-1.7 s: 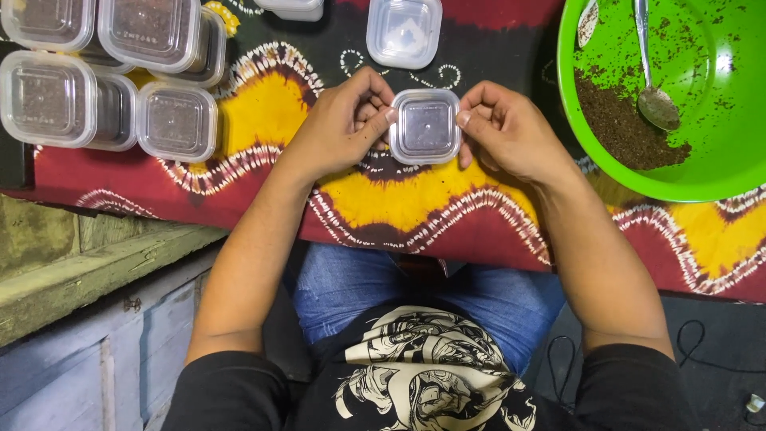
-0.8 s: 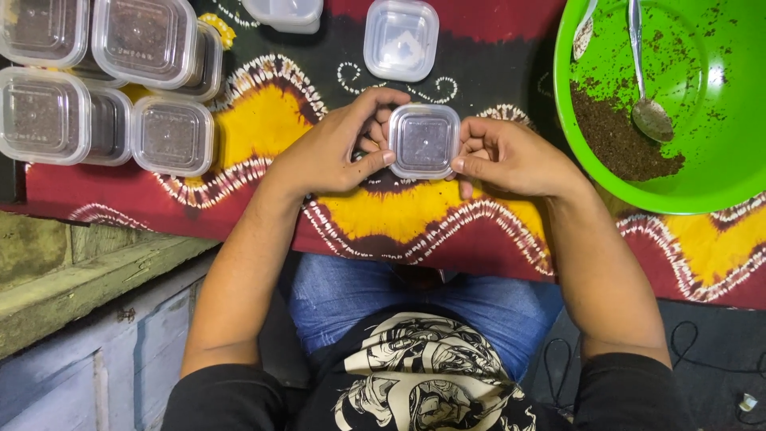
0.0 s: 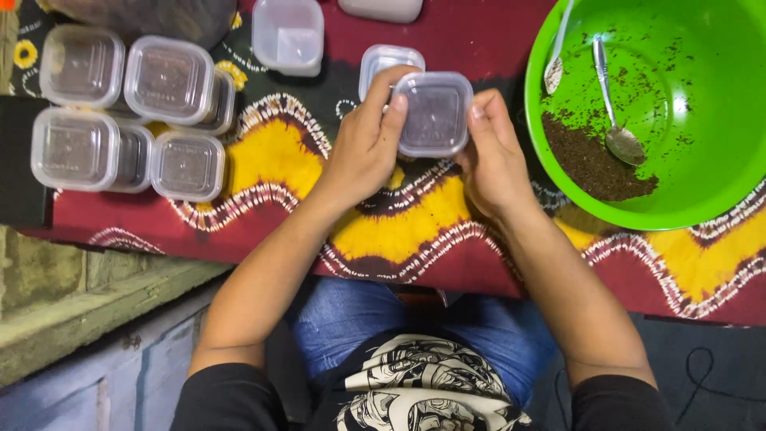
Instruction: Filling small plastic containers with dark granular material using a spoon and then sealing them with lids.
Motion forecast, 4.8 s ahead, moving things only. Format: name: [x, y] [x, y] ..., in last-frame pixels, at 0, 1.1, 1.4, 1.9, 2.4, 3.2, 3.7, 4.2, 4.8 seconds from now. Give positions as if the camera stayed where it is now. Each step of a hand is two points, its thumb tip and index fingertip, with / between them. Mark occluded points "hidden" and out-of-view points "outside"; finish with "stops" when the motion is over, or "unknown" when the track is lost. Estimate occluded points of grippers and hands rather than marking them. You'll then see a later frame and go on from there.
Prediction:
small clear lidded plastic container of dark granules: [432, 115] [439, 132] [442, 134] [439, 121] [432, 135] [439, 121] [441, 126] [441, 129] [437, 133]
left hand: [400, 99]/[417, 77] [396, 104]/[438, 92] [404, 107]/[440, 98] [403, 103]/[427, 89] [396, 100]/[416, 96] [400, 106]/[411, 91] [408, 108]/[439, 87] [401, 111]/[430, 99] [400, 106]/[419, 110]
right hand: [471, 107]/[469, 121] [491, 108]/[456, 98] [487, 105]/[452, 102] [488, 103]/[453, 83] [479, 106]/[444, 93] [492, 104]/[449, 77] [501, 110]/[455, 87] [487, 111]/[448, 93] [479, 107]/[456, 101]

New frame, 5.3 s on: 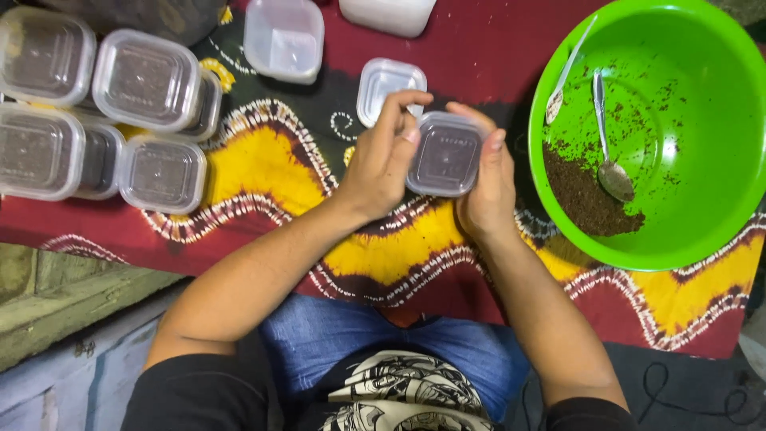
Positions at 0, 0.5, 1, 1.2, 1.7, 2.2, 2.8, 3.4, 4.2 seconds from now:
small clear lidded plastic container of dark granules: [446, 154] [444, 154] [444, 152] [444, 128] [446, 159] [446, 159] [446, 161] [439, 155] [450, 153]
left hand: [410, 133]/[426, 101] [402, 125]/[436, 120] [401, 124]/[431, 121] [400, 120]/[423, 107] [407, 128]/[438, 117] [405, 127]/[436, 124] [417, 125]/[438, 117] [399, 122]/[428, 122] [420, 132]/[436, 115]
right hand: [503, 134]/[455, 105] [500, 138]/[456, 114] [498, 135]/[455, 111] [485, 139]/[481, 107] [505, 141]/[464, 109] [504, 137]/[458, 120] [502, 135]/[445, 109] [496, 137]/[449, 118] [509, 143]/[454, 114]

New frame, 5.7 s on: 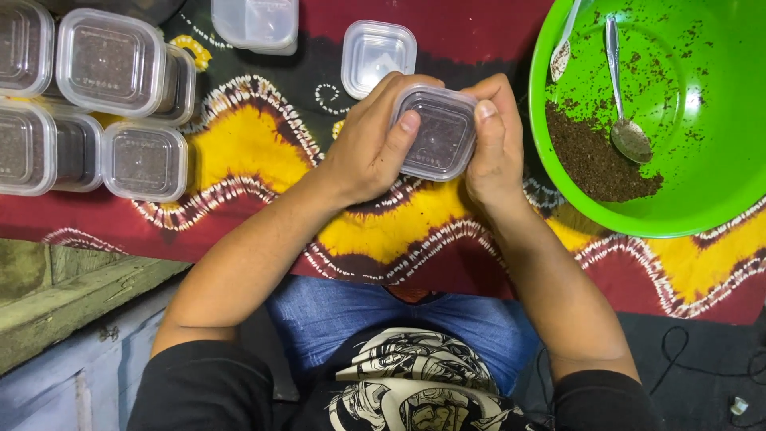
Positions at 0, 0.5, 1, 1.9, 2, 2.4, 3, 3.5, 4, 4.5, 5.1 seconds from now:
small clear lidded plastic container of dark granules: [433, 133] [420, 85] [426, 127] [411, 121] [413, 127] [419, 136] [426, 107] [433, 129] [422, 134] [421, 125] [435, 134]
left hand: [414, 114]/[439, 91] [406, 94]/[411, 41] [411, 111]/[437, 88] [383, 73]/[406, 91] [382, 77]/[404, 102] [397, 84]/[405, 117] [384, 75]/[411, 67] [399, 96]/[427, 88] [393, 87]/[422, 71] [385, 85]/[402, 109] [411, 106]/[435, 103]
right hand: [484, 105]/[466, 110] [463, 103]/[467, 85] [469, 121]/[454, 97] [446, 146]/[425, 73] [446, 146]/[428, 85] [456, 121]/[437, 102] [471, 114]/[461, 89] [481, 116]/[451, 71] [456, 118]/[430, 65] [461, 121]/[444, 97] [483, 107]/[457, 105]

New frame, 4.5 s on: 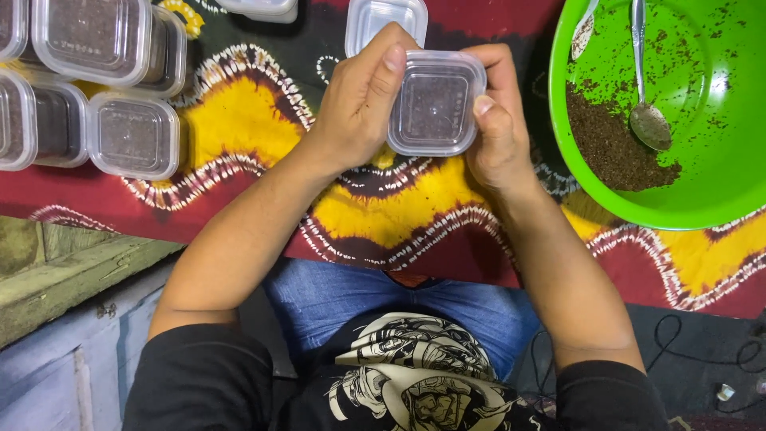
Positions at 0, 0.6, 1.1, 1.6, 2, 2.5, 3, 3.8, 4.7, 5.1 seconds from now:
small clear lidded plastic container of dark granules: [434, 103] [449, 113] [439, 73] [458, 89] [461, 91] [458, 94] [437, 117] [438, 213] [439, 221] [439, 230]
left hand: [397, 55]/[414, 84] [427, 79]/[450, 78] [397, 51]/[434, 22] [427, 84]/[456, 25] [419, 77]/[455, 39] [420, 75]/[447, 53] [416, 78]/[410, 100] [409, 197]/[414, 185] [422, 258]/[428, 182] [423, 262]/[429, 185]
right hand: [478, 99]/[459, 73] [502, 84]/[473, 82] [467, 104]/[488, 13] [526, 70]/[474, 29] [469, 98]/[470, 38] [522, 72]/[463, 50] [473, 74]/[452, 93] [474, 212]/[477, 170] [446, 250]/[464, 180] [447, 263]/[477, 180]

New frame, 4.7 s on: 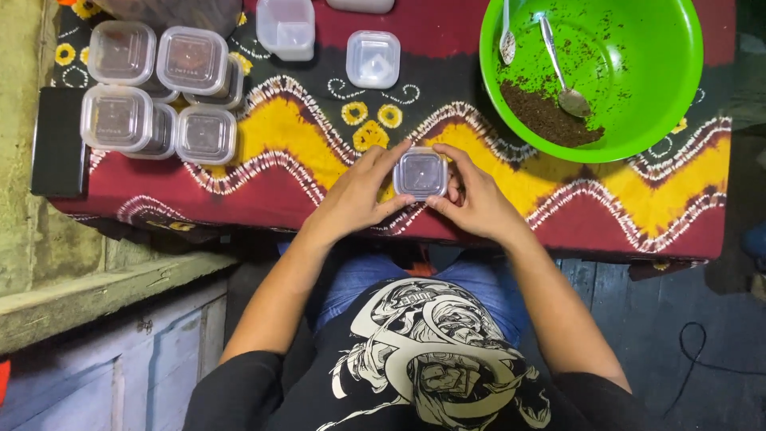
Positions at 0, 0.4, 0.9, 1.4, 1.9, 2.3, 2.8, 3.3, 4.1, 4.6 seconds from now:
small clear lidded plastic container of dark granules: [421, 175] [420, 175] [420, 175] [419, 176] [421, 174] [422, 177] [420, 173] [418, 174] [403, 179] [273, 155]
left hand: [411, 201]/[408, 142] [412, 203]/[408, 141] [410, 214]/[402, 145] [398, 199]/[398, 144] [401, 205]/[399, 157] [395, 202]/[401, 146] [395, 202]/[393, 149] [395, 199]/[394, 144] [377, 200]/[377, 144] [255, 186]/[236, 159]
right hand: [431, 202]/[437, 146] [430, 204]/[441, 133] [427, 211]/[440, 143] [428, 202]/[440, 141] [446, 182]/[451, 145] [431, 216]/[448, 174] [445, 183]/[442, 152] [419, 202]/[436, 159] [406, 212]/[429, 167] [288, 191]/[296, 135]

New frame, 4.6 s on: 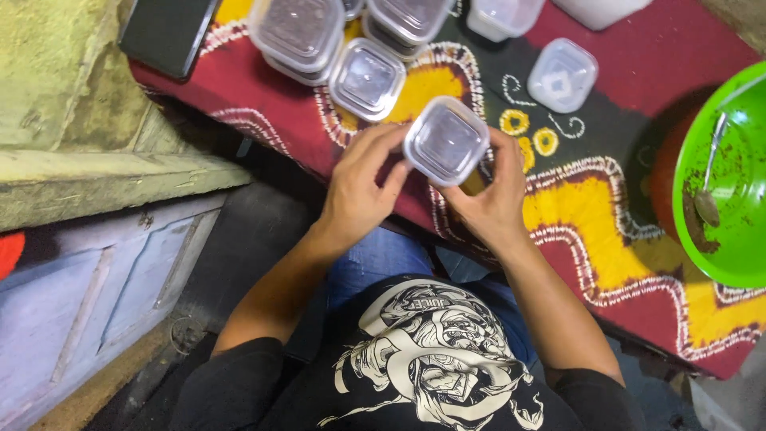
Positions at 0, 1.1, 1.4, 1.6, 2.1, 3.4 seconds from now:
small clear lidded plastic container of dark granules: [446, 141] [367, 66] [366, 59] stops
left hand: [406, 163]/[412, 130] [338, 101]/[329, 73] [340, 97]/[328, 69] [337, 93]/[327, 63] [340, 101]/[328, 69] [348, 118]/[327, 89]
right hand: [434, 182]/[479, 131] [363, 109]/[402, 57] [362, 102]/[398, 49] [363, 102]/[399, 47] [364, 106]/[400, 49] [446, 57]/[464, 16]

